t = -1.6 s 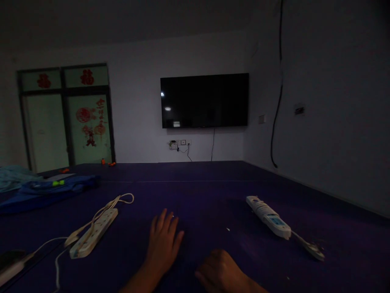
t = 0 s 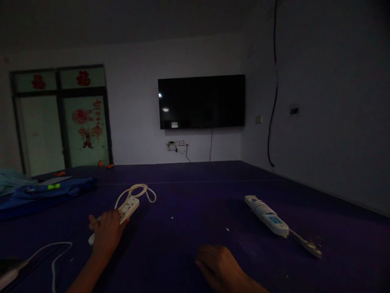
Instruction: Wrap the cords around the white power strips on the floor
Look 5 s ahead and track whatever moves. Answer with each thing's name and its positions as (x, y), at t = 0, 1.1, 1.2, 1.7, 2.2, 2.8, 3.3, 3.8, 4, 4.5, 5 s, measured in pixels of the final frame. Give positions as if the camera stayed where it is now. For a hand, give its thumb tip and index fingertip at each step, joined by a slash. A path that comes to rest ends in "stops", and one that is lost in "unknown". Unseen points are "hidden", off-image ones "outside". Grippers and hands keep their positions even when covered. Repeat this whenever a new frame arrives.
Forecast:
white power strip with cord: (117, 218) (179, 246) (179, 246) (172, 236) (170, 234) stops
left hand: (125, 218)/(119, 214) (179, 262)/(181, 237) (179, 260)/(181, 235) (161, 239)/(173, 220) (197, 275)/(199, 240) outside/(198, 251) outside/(197, 247) outside/(193, 242) outside/(191, 241) outside/(192, 243) outside/(194, 247)
right hand: (199, 261)/(197, 269) (219, 223)/(210, 228) (219, 222)/(210, 227) (212, 235)/(202, 223) (208, 243)/(200, 228) (205, 252)/(197, 239) (205, 248)/(198, 238) (207, 280)/(200, 230) outside/(203, 224) (207, 291)/(202, 225) (207, 278)/(200, 228)

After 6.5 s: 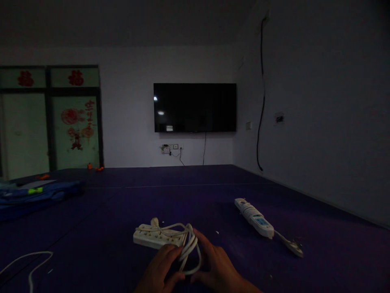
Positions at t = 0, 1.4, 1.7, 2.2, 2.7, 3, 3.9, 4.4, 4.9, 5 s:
left hand: (179, 280)/(182, 251) (182, 280)/(183, 255) (181, 277)/(183, 258) (174, 266)/(183, 257) (177, 265)/(180, 252) (177, 262)/(179, 256) (173, 261)/(177, 255) (172, 263)/(180, 249) (173, 266)/(174, 258) (172, 267)/(175, 258)
right hand: (195, 285)/(190, 231) (195, 279)/(191, 240) (194, 274)/(192, 245) (197, 267)/(192, 247) (199, 266)/(194, 238) (196, 273)/(193, 240) (195, 275)/(193, 247) (196, 272)/(195, 252) stops

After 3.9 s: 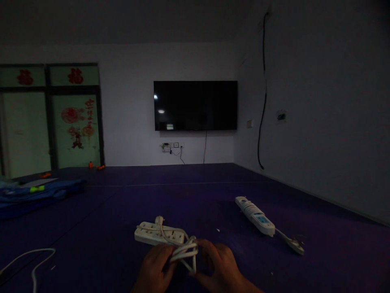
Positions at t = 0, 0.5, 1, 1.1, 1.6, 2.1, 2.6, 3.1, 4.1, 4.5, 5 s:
left hand: (174, 259)/(178, 253) (173, 260)/(180, 246) (174, 263)/(175, 255) (173, 264)/(176, 255) (172, 260)/(176, 247) (185, 291)/(176, 258) (172, 264)/(175, 269) (176, 272)/(180, 258) (173, 252)/(178, 236) (172, 253)/(176, 238) (171, 257)/(178, 239)
right hand: (196, 272)/(194, 245) (197, 269)/(196, 250) (197, 269)/(194, 248) (196, 270)/(194, 249) (197, 267)/(195, 256) (203, 260)/(198, 259) (201, 268)/(197, 267) (199, 275)/(192, 272) (204, 238)/(204, 254) (205, 234)/(207, 258) (211, 227)/(208, 254)

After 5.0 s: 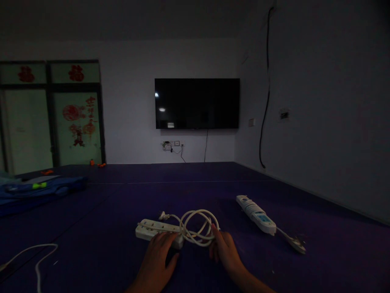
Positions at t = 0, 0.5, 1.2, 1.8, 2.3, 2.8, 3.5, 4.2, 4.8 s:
left hand: (172, 253)/(179, 236) (173, 252)/(178, 236) (177, 258)/(186, 239) (183, 265)/(186, 239) (178, 255)/(180, 239) (167, 235)/(169, 228) (179, 258)/(184, 236) (171, 250)/(175, 228) (177, 257)/(190, 242)
right hand: (212, 224)/(209, 252) (211, 227)/(204, 244) (204, 241)/(198, 228) (210, 218)/(199, 227) (209, 223)/(196, 234) (212, 229)/(209, 219) (205, 247)/(195, 223) (213, 226)/(206, 223) (206, 232)/(205, 223)

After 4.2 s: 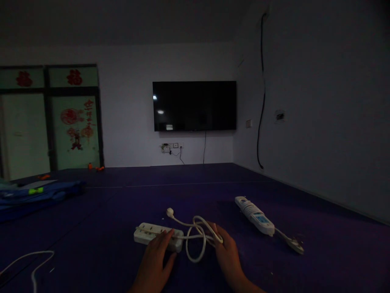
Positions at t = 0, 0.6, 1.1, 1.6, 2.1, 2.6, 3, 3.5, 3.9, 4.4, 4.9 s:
white power strip with cord: (158, 236) (158, 236) (159, 236) (159, 236) (159, 236) (159, 237) (155, 237) (150, 234) (149, 236) stops
left hand: (169, 254)/(174, 232) (176, 261)/(188, 246) (193, 284)/(205, 273) (196, 292)/(202, 269) (179, 263)/(186, 257) (162, 241)/(161, 231) (139, 224)/(133, 218) (120, 228)/(116, 222) (118, 228)/(114, 221) (119, 228)/(115, 220) (136, 228)/(142, 219)
right hand: (211, 229)/(205, 226) (204, 235)/(203, 226) (205, 250)/(196, 237) (211, 237)/(203, 228) (231, 225)/(226, 215) (212, 228)/(207, 219) (213, 232)/(207, 229) (213, 233)/(204, 230) (221, 226)/(214, 221) (229, 229)/(221, 222) (223, 235)/(214, 225)

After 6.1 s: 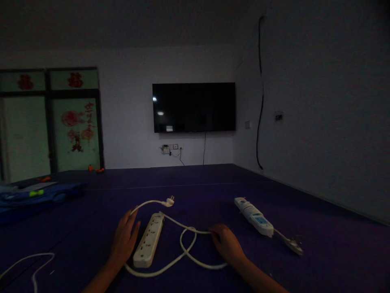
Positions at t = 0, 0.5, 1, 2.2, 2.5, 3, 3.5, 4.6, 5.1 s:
white power strip with cord: (149, 240) (149, 240) (149, 240) (150, 240) (151, 239) (151, 230) (161, 237) (173, 248) (177, 255)
left hand: (137, 224)/(139, 210) (121, 221)/(118, 212) (117, 222)/(115, 216) (136, 227)/(130, 227) (159, 248)/(151, 229) (150, 231)/(142, 217) (155, 237)/(167, 230) (173, 272)/(164, 229) (167, 276)/(167, 239)
right hand: (214, 234)/(206, 232) (213, 234)/(206, 231) (214, 233)/(206, 232) (213, 234)/(206, 232) (215, 232)/(206, 230) (221, 226)/(215, 223) (223, 223)/(217, 221) (214, 228)/(214, 211) (213, 230)/(214, 210)

